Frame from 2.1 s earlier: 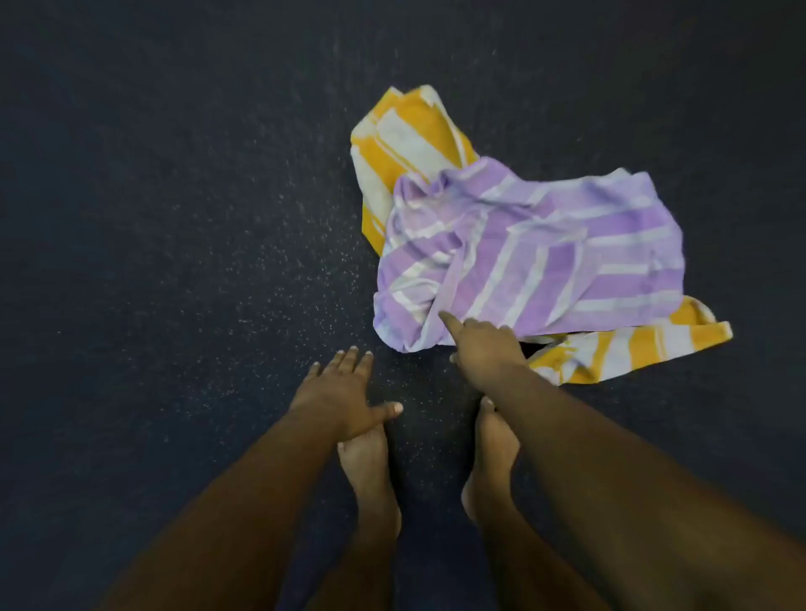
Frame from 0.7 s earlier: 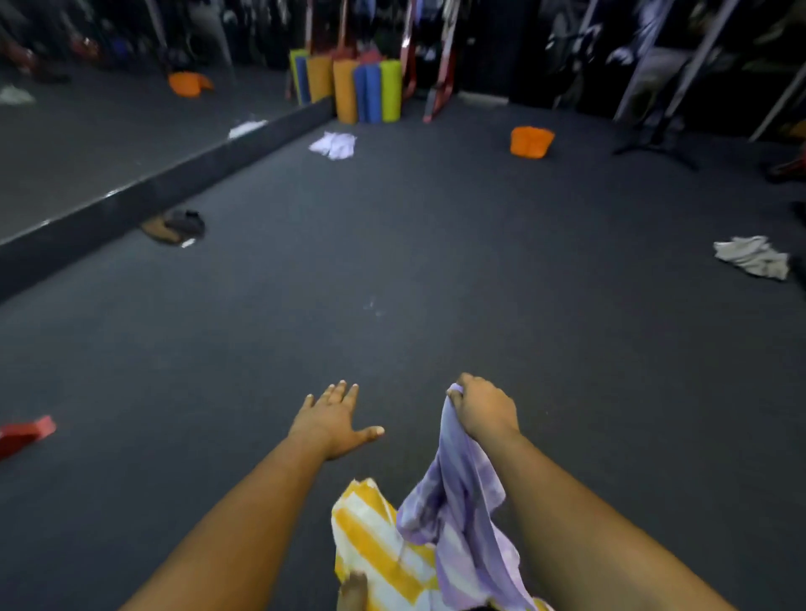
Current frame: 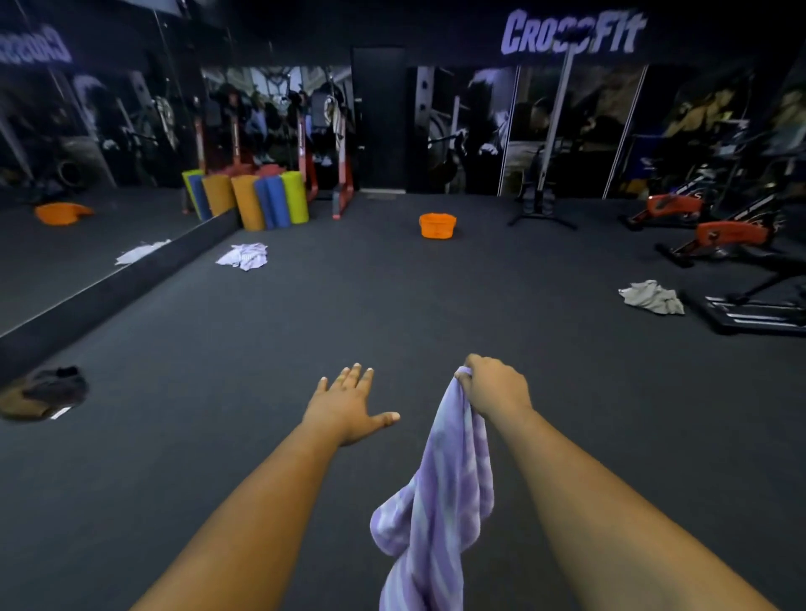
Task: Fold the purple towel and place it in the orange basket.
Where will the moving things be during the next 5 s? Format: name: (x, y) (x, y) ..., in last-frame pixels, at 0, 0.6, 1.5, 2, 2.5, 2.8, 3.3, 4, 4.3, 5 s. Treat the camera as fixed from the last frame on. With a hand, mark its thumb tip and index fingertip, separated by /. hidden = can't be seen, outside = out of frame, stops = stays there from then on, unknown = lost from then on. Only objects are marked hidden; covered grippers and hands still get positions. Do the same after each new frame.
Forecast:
purple and white striped towel: (437, 510) (426, 338) (425, 247) (430, 226) (440, 205) (444, 194) (443, 182) (443, 171) (442, 164) (442, 160)
left hand: (396, 401)/(367, 355) (387, 280)/(369, 258) (403, 203)/(392, 194) (407, 192)/(399, 182) (419, 175)/(412, 167) (427, 166)/(419, 160) (430, 157)/(424, 152) (439, 149)/(432, 148) (441, 148)/(441, 147) (442, 142)/(440, 145)
right hand: (465, 360)/(468, 369) (432, 251)/(434, 259) (431, 190)/(432, 196) (430, 176)/(432, 181) (440, 164)/(441, 168) (444, 155)/(446, 159) (444, 149)/(446, 151) (445, 145)/(446, 146) (441, 140)/(443, 141) (448, 141)/(450, 140)

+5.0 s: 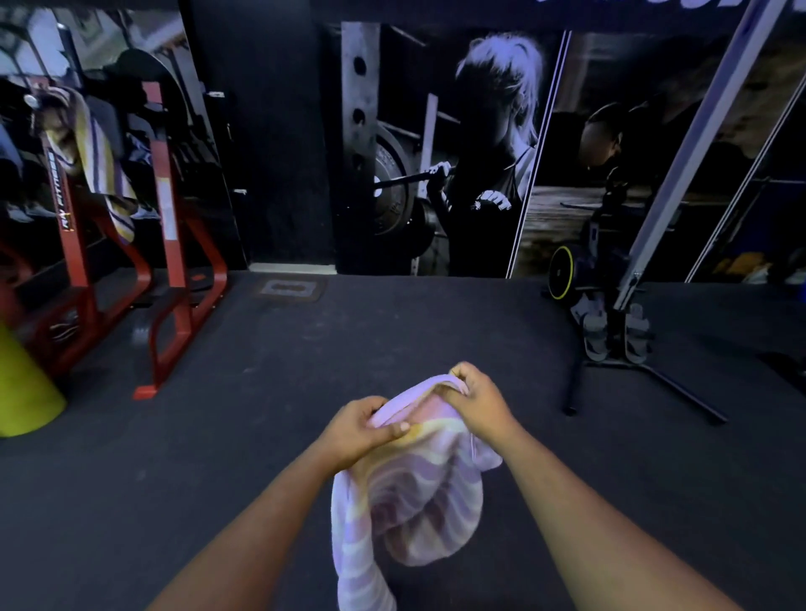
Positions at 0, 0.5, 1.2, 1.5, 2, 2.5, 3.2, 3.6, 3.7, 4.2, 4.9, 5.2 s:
purple and white striped towel: (405, 485) (408, 461) (417, 473) (417, 468) (405, 476) (389, 468) (384, 468) (394, 489) (399, 496) (402, 512) (398, 523) (391, 518)
left hand: (404, 421)/(392, 426) (385, 387)/(385, 392) (405, 415)/(411, 397) (391, 373)/(401, 373) (373, 381)/(369, 365) (354, 364)/(358, 370) (331, 370)/(325, 391) (353, 378)/(352, 400) (355, 385)/(359, 391) (384, 407)/(398, 411) (395, 402)/(410, 409) (376, 391)/(382, 396)
right hand: (442, 391)/(454, 392) (448, 385)/(446, 385) (445, 377)/(460, 388) (427, 370)/(456, 386) (444, 400)/(465, 410) (466, 457)/(478, 453) (473, 400)/(471, 397) (445, 409)/(441, 408) (442, 405)/(441, 407) (416, 395)/(417, 402) (397, 385)/(400, 392) (394, 411)/(420, 429)

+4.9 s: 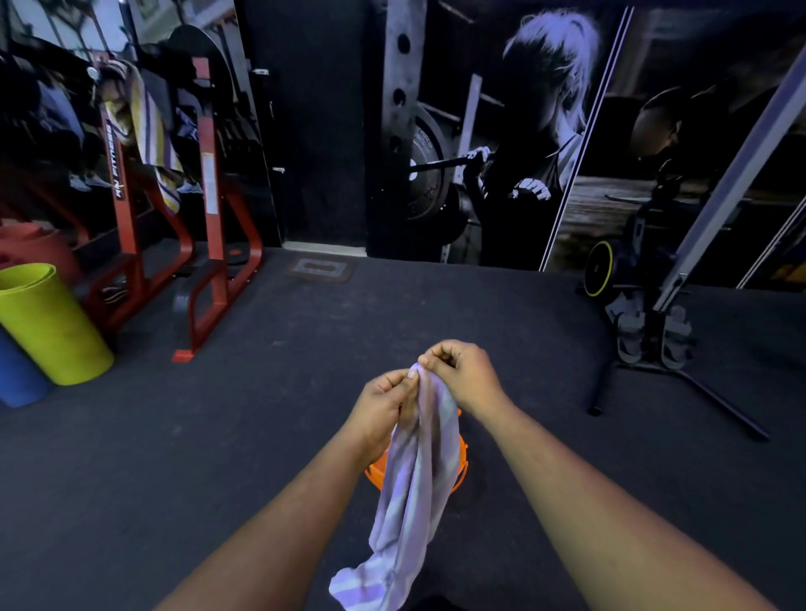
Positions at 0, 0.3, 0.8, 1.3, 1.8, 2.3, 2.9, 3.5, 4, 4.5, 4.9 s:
purple and white striped towel: (413, 491) (407, 486) (400, 437) (413, 407) (441, 398) (431, 411) (421, 441) (429, 435) (415, 434) (403, 452) (407, 428)
left hand: (418, 375)/(432, 384) (400, 363)/(406, 369) (326, 337)/(330, 344) (382, 320)/(369, 318) (385, 322)/(381, 326) (414, 389)/(417, 371) (392, 399)/(393, 383) (361, 346)/(365, 341) (363, 348)/(366, 350) (355, 359)/(353, 373) (340, 335)/(344, 344)
right hand: (421, 359)/(423, 366) (416, 384)/(440, 405) (500, 387)/(509, 375) (515, 354)/(524, 344) (536, 308)/(558, 303) (494, 327)/(489, 332) (489, 340)/(489, 339) (510, 338)/(504, 340) (515, 338)/(499, 341) (481, 380)/(479, 383) (506, 349)/(503, 369)

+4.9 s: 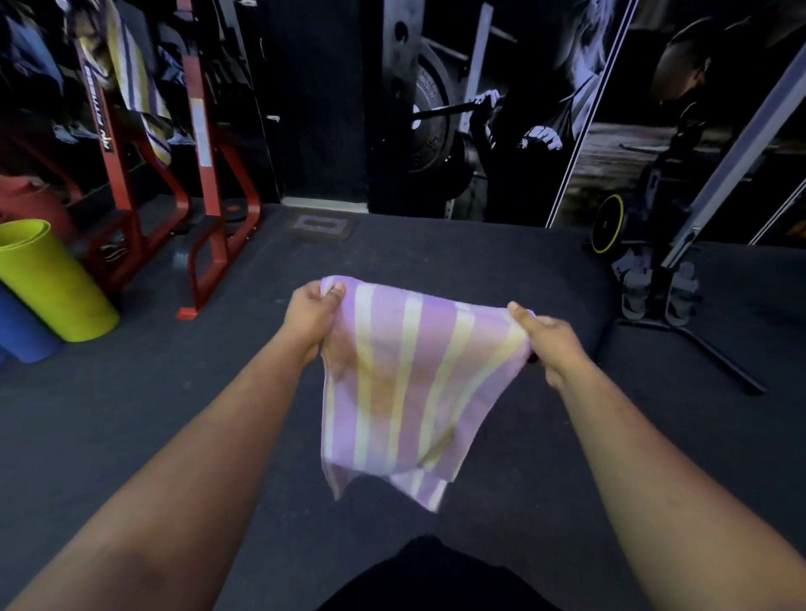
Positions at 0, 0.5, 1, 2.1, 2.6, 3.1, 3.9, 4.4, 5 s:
purple and white striped towel: (409, 378) (407, 387) (421, 384) (420, 366) (430, 343) (428, 371) (412, 360) (420, 350) (402, 321)
left hand: (340, 286)/(344, 296) (348, 300)/(344, 313) (342, 292)/(327, 280) (336, 283)/(335, 296) (365, 301)/(361, 302) (363, 309)/(364, 307) (339, 284)/(329, 289) (345, 297)/(337, 288) (328, 225)/(335, 234)
right hand: (510, 299)/(507, 320) (520, 303)/(511, 308) (507, 317)/(519, 303) (519, 307)/(526, 302) (522, 278)/(521, 276) (520, 301)/(511, 304) (497, 336)/(516, 285) (512, 319)/(513, 314) (490, 322)/(488, 316)

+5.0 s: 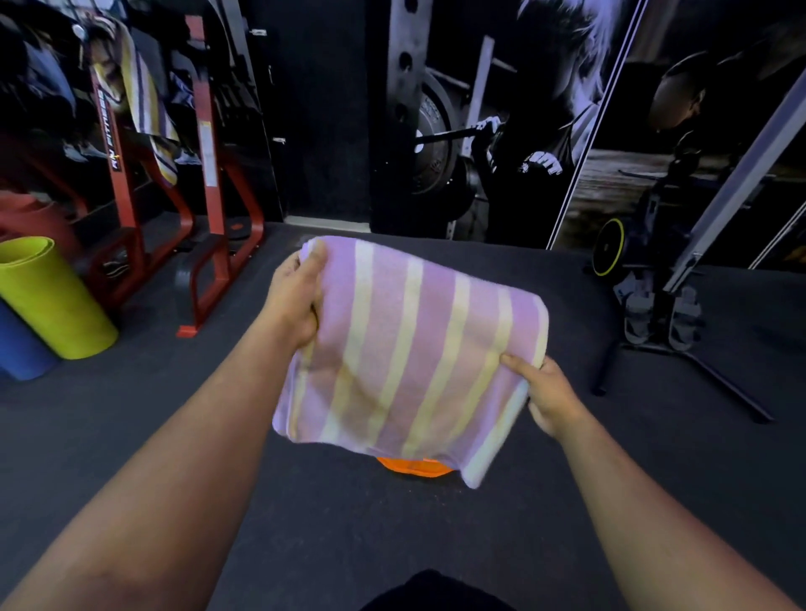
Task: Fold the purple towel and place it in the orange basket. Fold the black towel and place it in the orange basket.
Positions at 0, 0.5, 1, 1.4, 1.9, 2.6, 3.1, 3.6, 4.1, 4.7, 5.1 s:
purple and white striped towel: (409, 355) (410, 390) (390, 395) (416, 389) (430, 397) (414, 447) stops
left hand: (337, 258)/(343, 265) (332, 351)/(328, 349) (342, 361)/(332, 333) (365, 370)/(368, 358) (391, 401)/(400, 384) (389, 447)/(392, 450) (410, 451)/(399, 440) (408, 446)/(399, 432) (412, 430)/(402, 418) (401, 364)/(383, 351) (359, 375)/(320, 371)
right hand: (500, 356)/(497, 349) (492, 347)/(501, 346) (446, 395)/(459, 358) (469, 396)/(474, 376) (468, 420)/(465, 397) (439, 458)/(434, 451) (417, 449)/(431, 446) (420, 448)/(433, 438) (420, 433)/(433, 426) (417, 364)/(428, 352) (373, 360)/(366, 335)

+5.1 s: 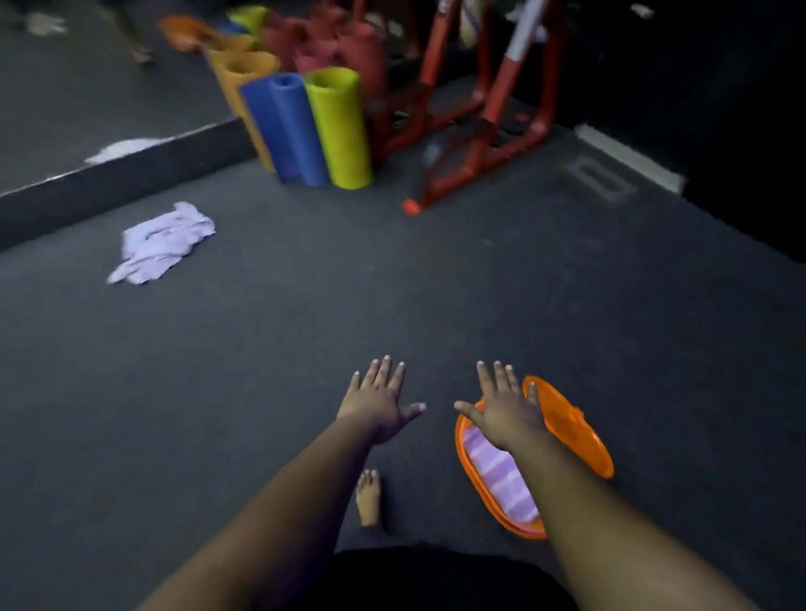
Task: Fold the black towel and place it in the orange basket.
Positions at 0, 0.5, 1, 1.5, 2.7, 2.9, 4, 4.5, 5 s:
left hand: (424, 401)/(399, 358) (103, 469)/(48, 440) outside outside outside outside outside outside outside
right hand: (456, 397)/(485, 358) (144, 439)/(165, 368) outside outside outside outside outside outside outside

